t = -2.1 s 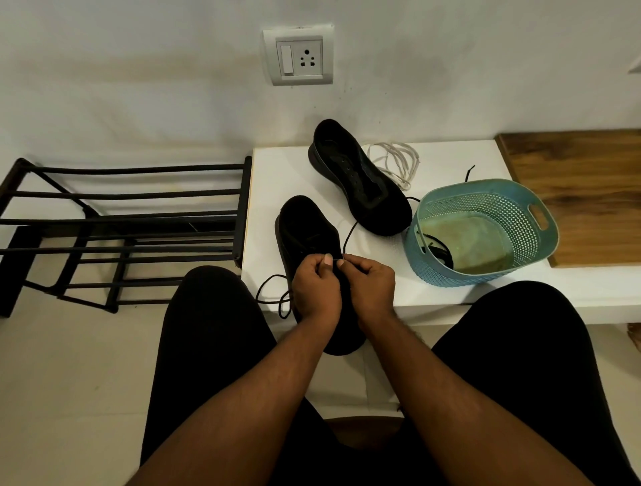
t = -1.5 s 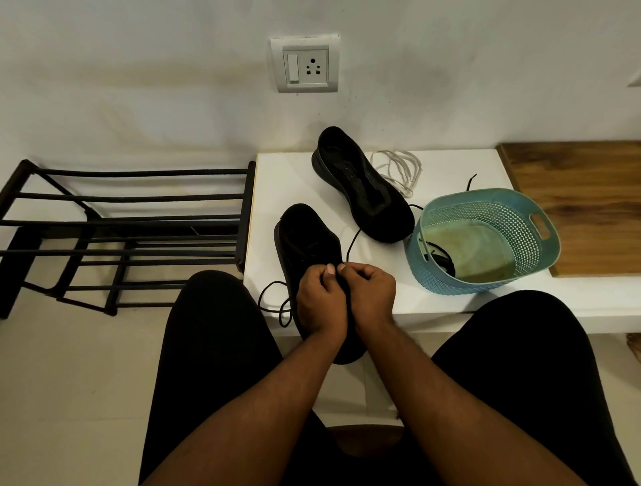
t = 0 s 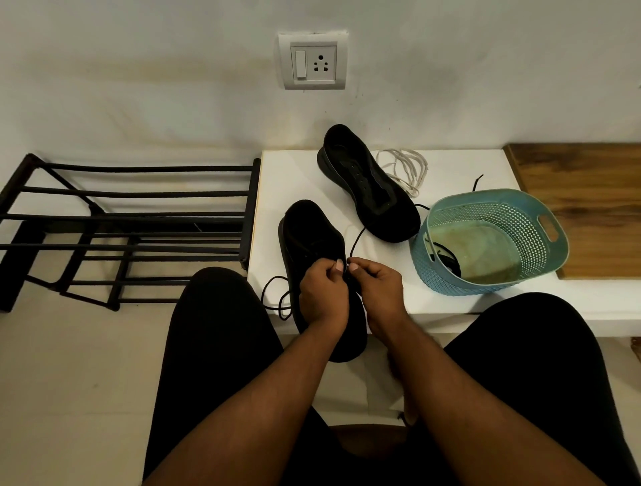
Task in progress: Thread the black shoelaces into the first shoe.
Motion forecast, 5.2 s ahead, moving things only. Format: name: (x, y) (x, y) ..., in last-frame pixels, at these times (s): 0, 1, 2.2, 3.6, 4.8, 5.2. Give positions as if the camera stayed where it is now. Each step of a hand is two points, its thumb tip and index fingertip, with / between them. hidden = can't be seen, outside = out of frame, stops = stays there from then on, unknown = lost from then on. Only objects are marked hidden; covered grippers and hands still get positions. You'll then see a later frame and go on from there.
black shoelace: (345, 265) (343, 256) (346, 245) (357, 275) (359, 280) (354, 277)
left hand: (334, 261)/(339, 269) (335, 283)/(320, 273) (339, 273)/(317, 269) (318, 266)/(316, 260) (346, 293)/(346, 312) (342, 291)/(342, 298)
right hand: (350, 268)/(341, 265) (343, 255)/(341, 263) (336, 255)/(338, 230) (360, 303)/(348, 279) (409, 255)/(400, 277) (357, 300)/(349, 292)

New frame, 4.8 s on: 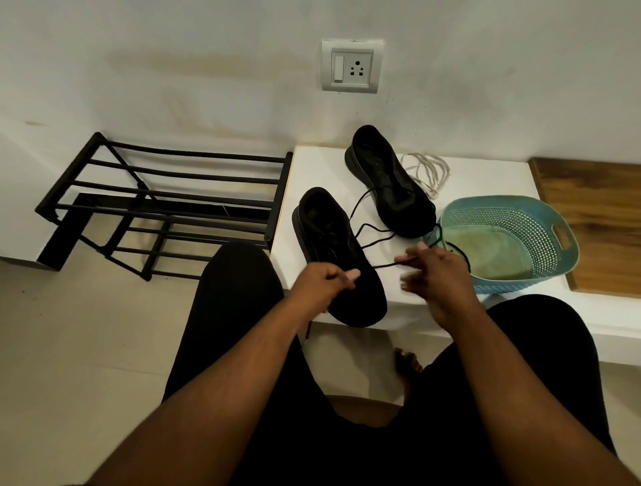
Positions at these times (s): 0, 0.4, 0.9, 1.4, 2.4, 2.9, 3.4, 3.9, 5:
black shoelace: (371, 261) (366, 257) (367, 250) (352, 247) (362, 241) (362, 243) (363, 239) (364, 243) (367, 249)
left hand: (357, 270)/(355, 287) (353, 268)/(354, 275) (356, 255)/(340, 249) (337, 225)/(335, 234) (341, 257)/(336, 257) (340, 261)/(336, 260) (334, 259)/(334, 262) (338, 265)/(339, 260) (335, 260)/(329, 257)
right hand: (419, 242)/(408, 261) (366, 278)/(361, 271) (356, 278)/(353, 245) (352, 252)/(346, 247) (351, 252)/(346, 250) (356, 255)/(357, 253) (349, 253)/(354, 252) (354, 259)/(345, 261) (350, 261)/(344, 261)

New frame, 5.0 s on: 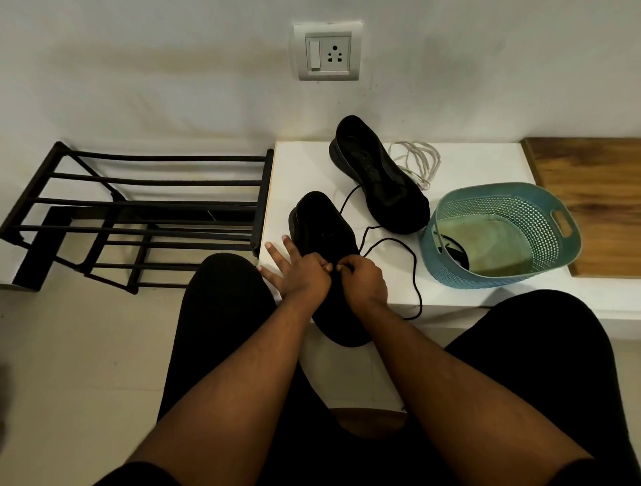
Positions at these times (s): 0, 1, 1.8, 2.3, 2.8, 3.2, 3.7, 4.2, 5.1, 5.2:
black shoelace: (361, 251) (357, 255) (359, 250) (362, 245) (348, 239) (357, 241) (356, 242) (356, 244) (312, 244) (299, 247)
left hand: (327, 265)/(321, 262) (333, 268)/(330, 269) (327, 267)/(331, 265) (314, 241)/(318, 244) (324, 240)/(313, 249) (322, 259)/(326, 267) (327, 259)/(327, 264) (315, 256)/(317, 256) (239, 222)/(251, 232) (192, 216)/(196, 218)
right hand: (344, 265)/(337, 266) (340, 269)/(341, 266) (338, 269)/(338, 265) (340, 270)/(348, 253) (348, 247)/(345, 235) (341, 260)/(335, 261) (340, 258)/(333, 262) (327, 266)/(319, 263) (344, 278)/(351, 244) (344, 279)/(353, 246)

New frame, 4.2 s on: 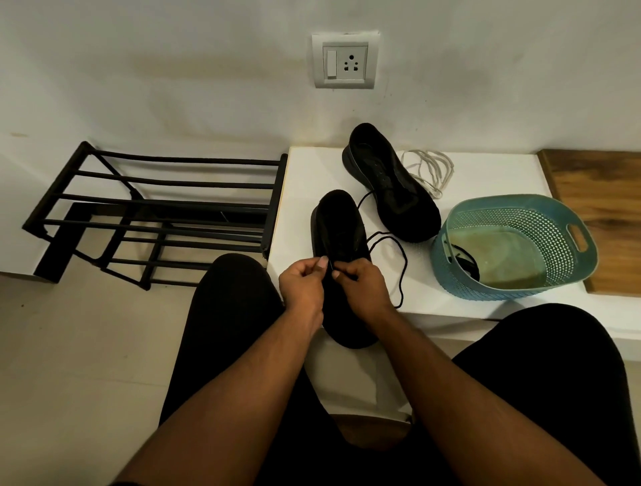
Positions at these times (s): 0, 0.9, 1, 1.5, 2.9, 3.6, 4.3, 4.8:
black shoelace: (365, 251) (320, 248) (308, 251) (331, 249) (347, 249) (355, 253) (359, 254) (367, 235)
left hand: (323, 260)/(325, 260) (250, 224)/(261, 235) (206, 216)/(209, 219) (309, 239)/(311, 252) (337, 238)/(335, 223) (347, 248)/(349, 258) (350, 249)/(354, 250) (356, 263)/(336, 228)
right hand: (335, 271)/(327, 267) (351, 284)/(360, 250) (351, 285)/(362, 252) (351, 282)/(363, 250) (365, 247)/(371, 242) (357, 252)/(357, 238) (359, 249)/(356, 252) (450, 125)/(444, 118)

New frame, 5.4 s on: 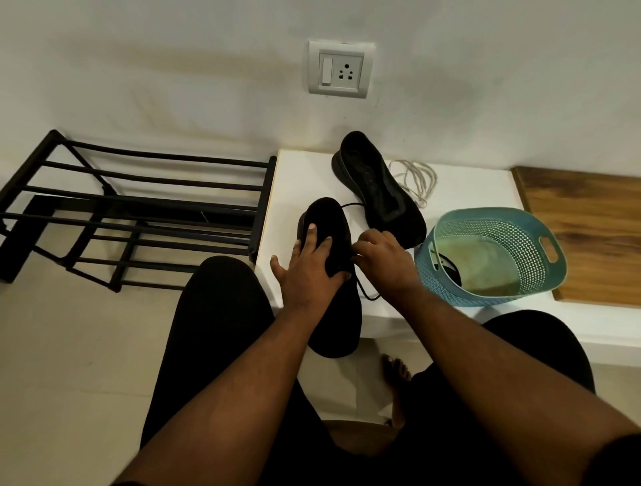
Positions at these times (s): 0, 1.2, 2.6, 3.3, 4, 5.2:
black sneaker: (330, 278) (325, 294) (323, 286) (328, 284) stops
black shoelace: (355, 258) (356, 292) (354, 260) (356, 254) (361, 251) (359, 259)
left hand: (345, 267)/(328, 233) (343, 301)/(366, 335) (329, 248)/(306, 260) (307, 254)/(315, 264) stops
right hand: (356, 264)/(353, 254) (371, 272)/(370, 261) (347, 267)/(344, 258) (333, 255)/(327, 259) (330, 255)/(327, 260) (323, 257)/(325, 268)

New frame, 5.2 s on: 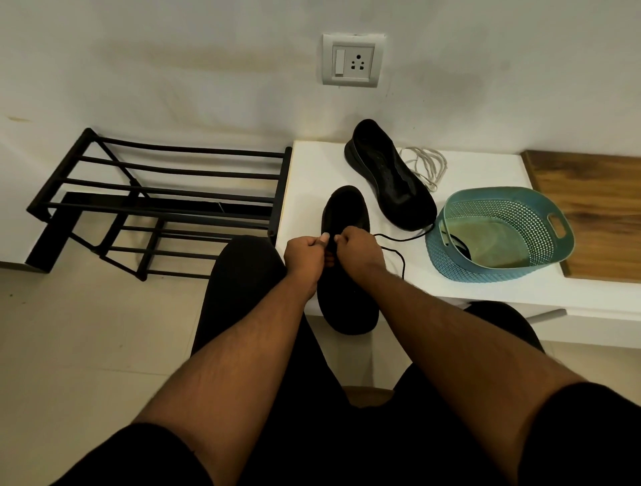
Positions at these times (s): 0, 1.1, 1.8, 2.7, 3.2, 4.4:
black sneaker: (348, 260) (344, 257) (353, 252) (353, 252) (339, 254) (337, 242)
black shoelace: (373, 236) (372, 250) (345, 244) (340, 230) (315, 228) (334, 216)
left hand: (326, 235)/(332, 244) (323, 233)/(332, 236) (338, 242)/(334, 245) (330, 226)/(325, 235) (309, 211)/(328, 207) (329, 211)/(333, 217)
right hand: (339, 235)/(341, 246) (346, 237)/(341, 227) (357, 244)/(352, 225) (358, 231)/(359, 233) (345, 224)/(353, 226) (341, 217)/(340, 216)

